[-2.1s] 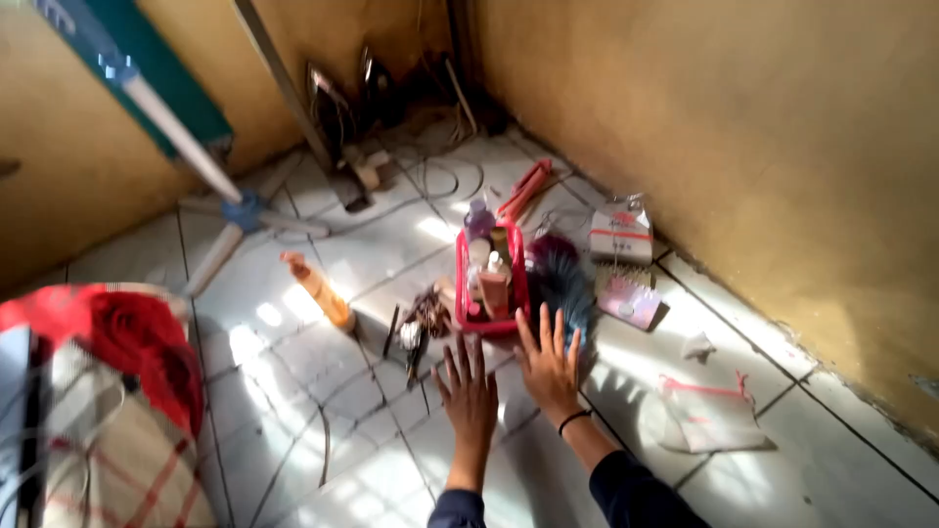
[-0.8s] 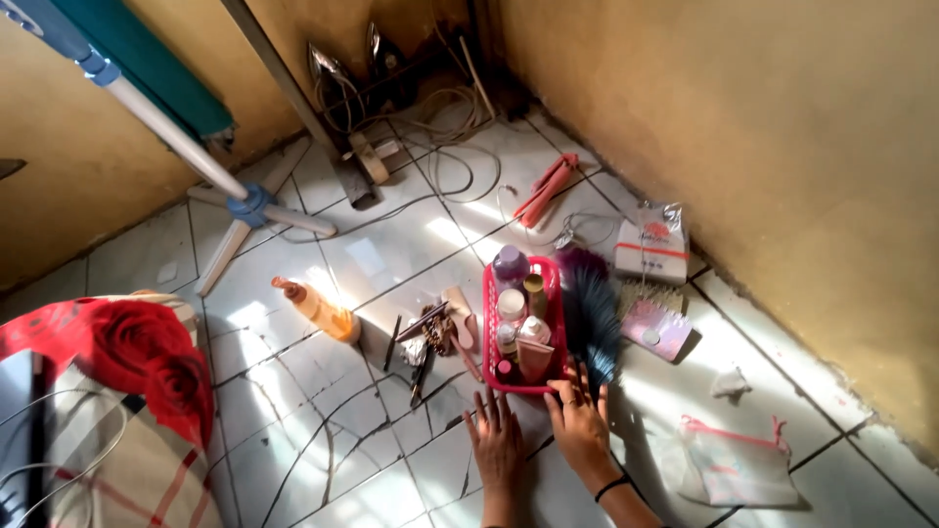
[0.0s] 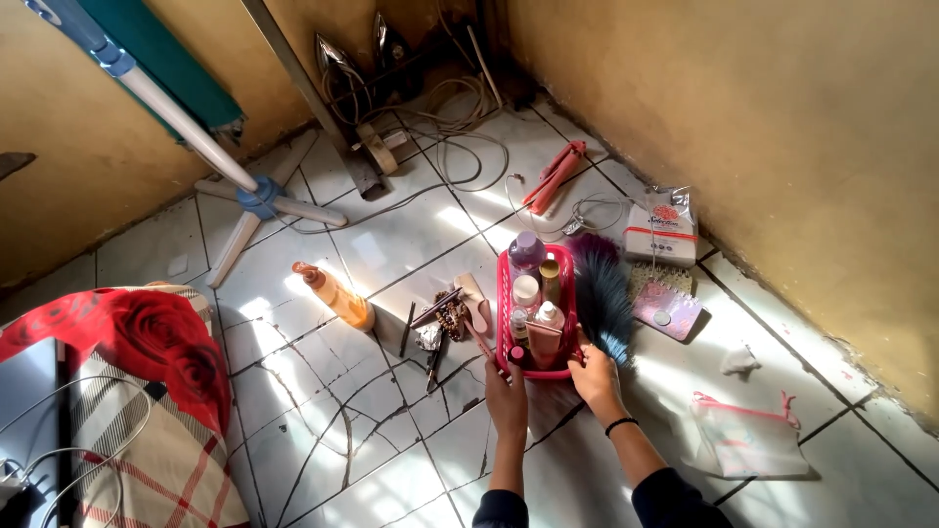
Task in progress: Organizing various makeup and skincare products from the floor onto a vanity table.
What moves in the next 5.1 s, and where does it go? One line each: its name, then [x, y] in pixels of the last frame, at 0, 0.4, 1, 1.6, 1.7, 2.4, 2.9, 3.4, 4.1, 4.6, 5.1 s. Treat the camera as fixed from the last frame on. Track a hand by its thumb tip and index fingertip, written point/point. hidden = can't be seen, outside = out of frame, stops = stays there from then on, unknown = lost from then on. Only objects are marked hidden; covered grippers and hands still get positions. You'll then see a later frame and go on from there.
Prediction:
pink plastic basket of toiletries: [537, 314] [515, 339] [512, 371] [516, 372] [514, 375] [512, 363] [511, 369] [509, 368] [471, 379] stops
pink-purple glittery case: [666, 309] [666, 309] [666, 309] [666, 309] [666, 309] [651, 315] [654, 347] [647, 343] stops
dusty pink cosmetic tube: [543, 343] [543, 343] [543, 343] [543, 343] [543, 343] [543, 343] [543, 343] [543, 343] [543, 343] [543, 343] [491, 413]
left hand: [512, 361]/[501, 353] [504, 393]/[487, 380] [495, 428]/[469, 407] [496, 431]/[472, 409] [493, 432]/[469, 410] [498, 428]/[478, 402] [497, 429]/[471, 399] [498, 424]/[472, 393] [488, 433]/[461, 400] [409, 430]/[396, 412] [421, 430]/[406, 409]
right hand: [570, 359]/[578, 346] [558, 380]/[559, 340] [549, 414]/[555, 368] [581, 382]/[579, 365] [613, 355]/[614, 343] [640, 337]/[665, 297] [653, 352]/[677, 322] [539, 324]/[544, 297] [425, 407]/[420, 378] [435, 438]/[427, 410] [488, 418]/[483, 384]

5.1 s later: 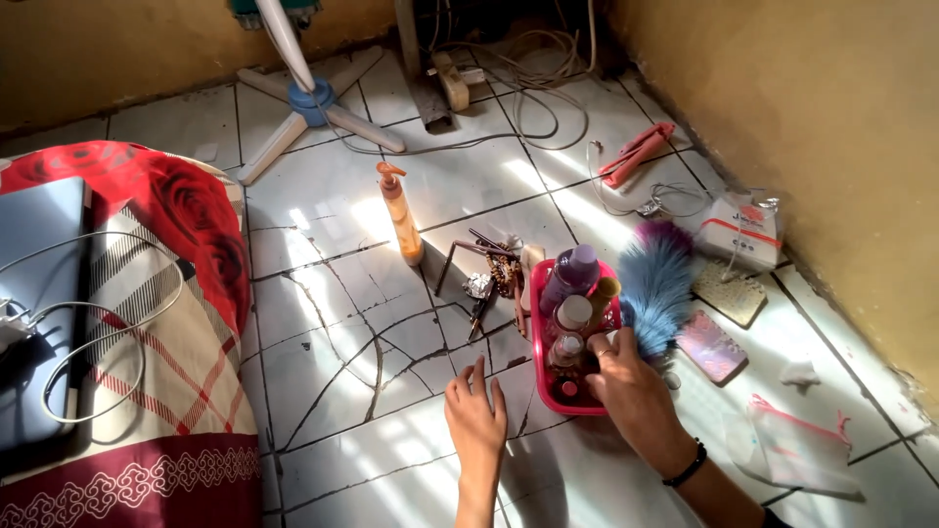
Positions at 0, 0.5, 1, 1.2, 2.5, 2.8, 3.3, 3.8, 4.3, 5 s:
dusty pink cosmetic tube: [602, 374] [593, 373] [607, 394] stops
black makeup pencil with clear cap: [478, 315] [478, 315] [474, 304] [462, 316] [409, 366] [432, 351] [174, 465] outside outside [394, 424]
thin black makeup brush: hidden hidden hidden hidden [503, 314] [488, 301] [220, 448] outside outside [369, 460]
left hand: [494, 382]/[479, 358] [485, 381]/[478, 356] [426, 385]/[415, 361] [421, 382]/[409, 357] [405, 385]/[409, 375] [416, 372]/[415, 362] [142, 524]/[118, 513] outside outside [382, 485]/[404, 489]
right hand: [589, 380]/[589, 344] [593, 370]/[585, 360] [458, 340]/[453, 330] [453, 346]/[443, 338] [496, 316]/[500, 307] [521, 306]/[519, 300] [280, 439]/[236, 432] outside outside [357, 453]/[353, 430]

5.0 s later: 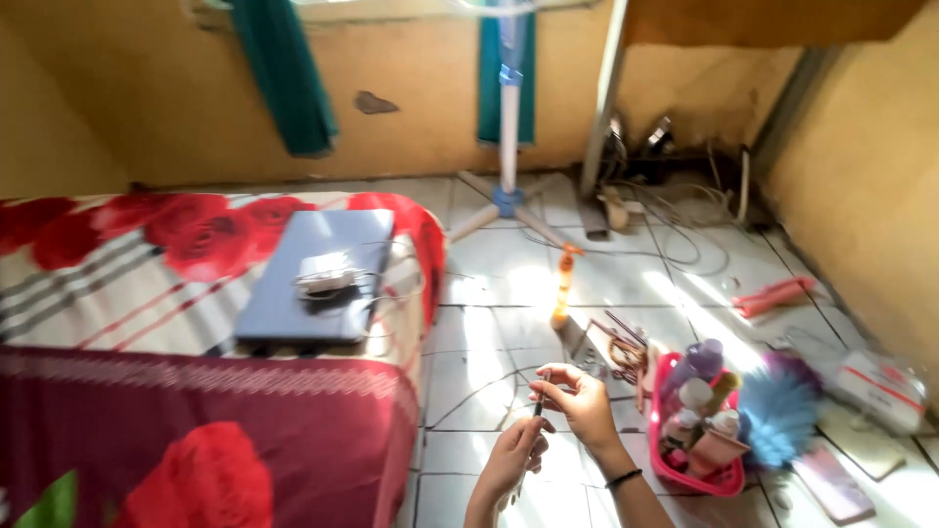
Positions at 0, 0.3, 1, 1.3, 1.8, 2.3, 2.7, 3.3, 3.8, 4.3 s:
black makeup pencil with clear cap: [538, 409] [553, 410] [537, 403] [537, 398] [548, 398] [529, 400] [531, 398] [537, 400] [557, 409] [658, 458]
thin black makeup brush: [540, 399] [553, 419] [544, 452] [549, 450] [560, 449] [544, 449] [546, 447] [552, 449] [557, 461] [645, 478]
short dark eyeliner pencil: [581, 340] [581, 340] [586, 355] [589, 391] [555, 429] [535, 411] [536, 409] [541, 413] [559, 424] [659, 458]
grey-purple makeup pencil: hidden hidden [612, 318] [612, 318] [612, 318] [608, 324] [587, 338] [553, 361] stops
long pink makeup pencil: [643, 393] [643, 393] [643, 393] [643, 393] [643, 393] [636, 420] [629, 444] [602, 421] [587, 433] [603, 422]
tan wooden bead bracelet: [625, 355] [625, 355] [625, 355] [625, 355] [625, 355] [619, 349] [574, 386] stops
dark red bead bracelet: hidden [628, 377] [628, 377] [628, 377] [628, 377] [599, 388] [574, 398] [584, 402] stops
shiny silver hair clip: [609, 360] [609, 360] [609, 360] [609, 360] [609, 360] [609, 360] [562, 399] [552, 398] stops
left hand: [541, 422]/[552, 435] [556, 422]/[568, 424] [544, 414]/[554, 412] [543, 409]/[554, 408] [551, 406]/[563, 404] [540, 413]/[543, 409] [540, 408]/[545, 406] [545, 407]/[552, 405] [559, 417]/[567, 417] [641, 457]/[657, 459]
right hand: [541, 384]/[538, 373] [566, 385]/[568, 374] [586, 371]/[586, 371] [588, 393]/[590, 388] [565, 427]/[561, 425] [624, 344]/[630, 339] [580, 380]/[587, 377] [600, 416]/[603, 413] [587, 412]/[589, 411] [675, 423]/[668, 418]

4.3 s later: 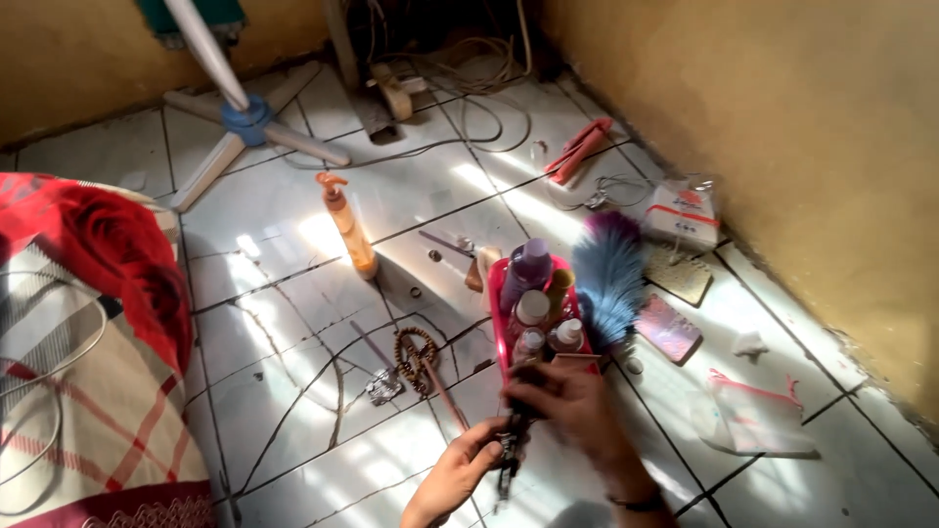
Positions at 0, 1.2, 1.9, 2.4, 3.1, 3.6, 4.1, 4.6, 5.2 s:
dark purple makeup pencil: [445, 243] [445, 243] [445, 243] [445, 243] [427, 289] [506, 393] [654, 333] [583, 299] hidden
small beige hairbrush: [487, 265] [487, 265] [499, 268] [467, 307] [461, 320] stops
left hand: [498, 437]/[515, 425] [445, 398]/[451, 382] [405, 404]/[403, 387] [403, 403]/[402, 388] [405, 403]/[402, 388] [491, 424]/[500, 424] [506, 430]/[509, 443] [433, 415]/[430, 414] [386, 412]/[382, 404]
right hand: [521, 387]/[512, 380] [581, 298]/[570, 280] [473, 303]/[482, 273] [441, 329]/[440, 325] [438, 308]/[443, 313] [510, 409]/[510, 381] [657, 343]/[651, 343] [596, 309]/[599, 299] [409, 380]/[410, 361]

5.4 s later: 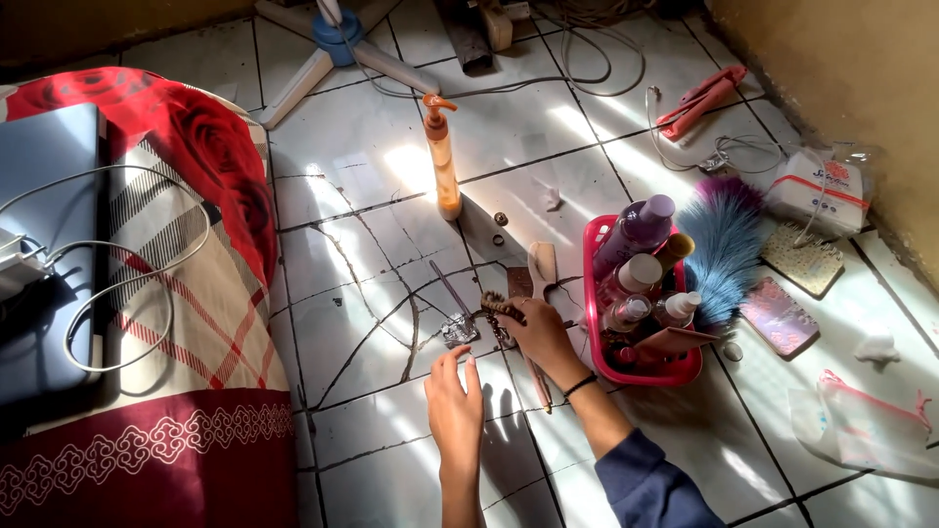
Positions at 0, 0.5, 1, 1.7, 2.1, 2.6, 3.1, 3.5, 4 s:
grey-purple makeup pencil: [446, 285] [446, 285] [454, 292] [712, 326] hidden hidden hidden hidden hidden
long pink makeup pencil: [538, 381] [538, 381] [538, 381] [538, 381] [538, 381] [538, 381] [538, 381] [545, 379] [798, 341]
tan wooden bead bracelet: [499, 308] [438, 341] [418, 342] [570, 351] [555, 343] [490, 343] [466, 340] [471, 340] [504, 347]
dark red bead bracelet: [503, 333] [495, 362] [466, 372] [526, 372] [518, 369] [522, 390] [502, 380] [507, 381] [516, 390]
small beige hairbrush: [541, 270] [541, 270] [541, 270] [541, 270] [541, 270] [541, 270] [537, 305] [558, 330] [558, 330]
left hand: [471, 361]/[464, 349] [444, 360]/[438, 351] [428, 361]/[427, 348] [575, 370]/[566, 358] [561, 364]/[550, 352] [493, 362]/[484, 353] [472, 358]/[464, 353] [477, 361]/[470, 355] [509, 367]/[499, 359]
right hand: [502, 318]/[506, 306] [486, 338]/[478, 322] [473, 315]/[478, 313] [706, 329]/[713, 324] [691, 337]/[693, 324] [540, 330]/[541, 313] [532, 342]/[532, 327] [556, 395]/[559, 384] [786, 341]/[790, 326]

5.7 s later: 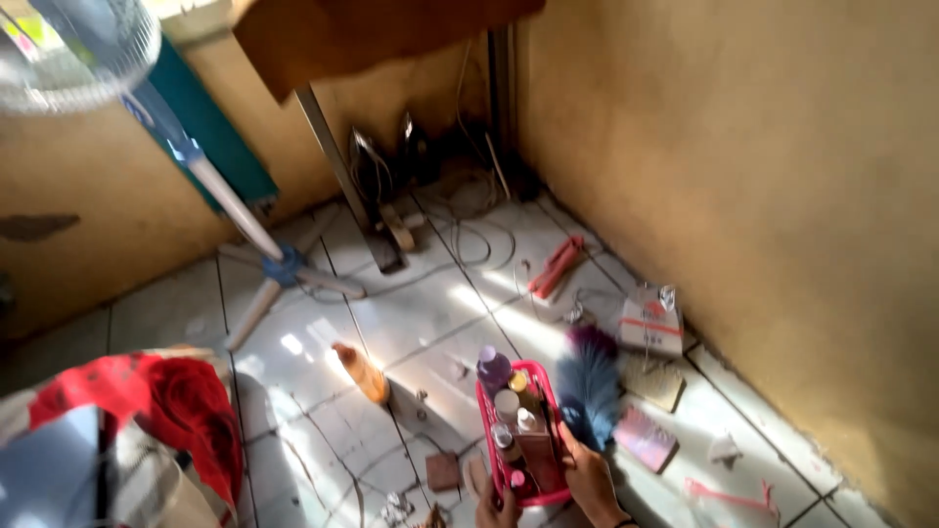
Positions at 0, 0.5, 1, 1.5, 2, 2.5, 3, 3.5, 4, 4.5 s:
pink plastic basket of toiletries: [524, 434] [538, 322] [563, 118] outside outside outside outside outside outside outside
dusty pink cosmetic tube: [541, 459] [541, 459] [541, 459] [541, 459] [541, 459] [541, 459] [541, 459] outside outside outside

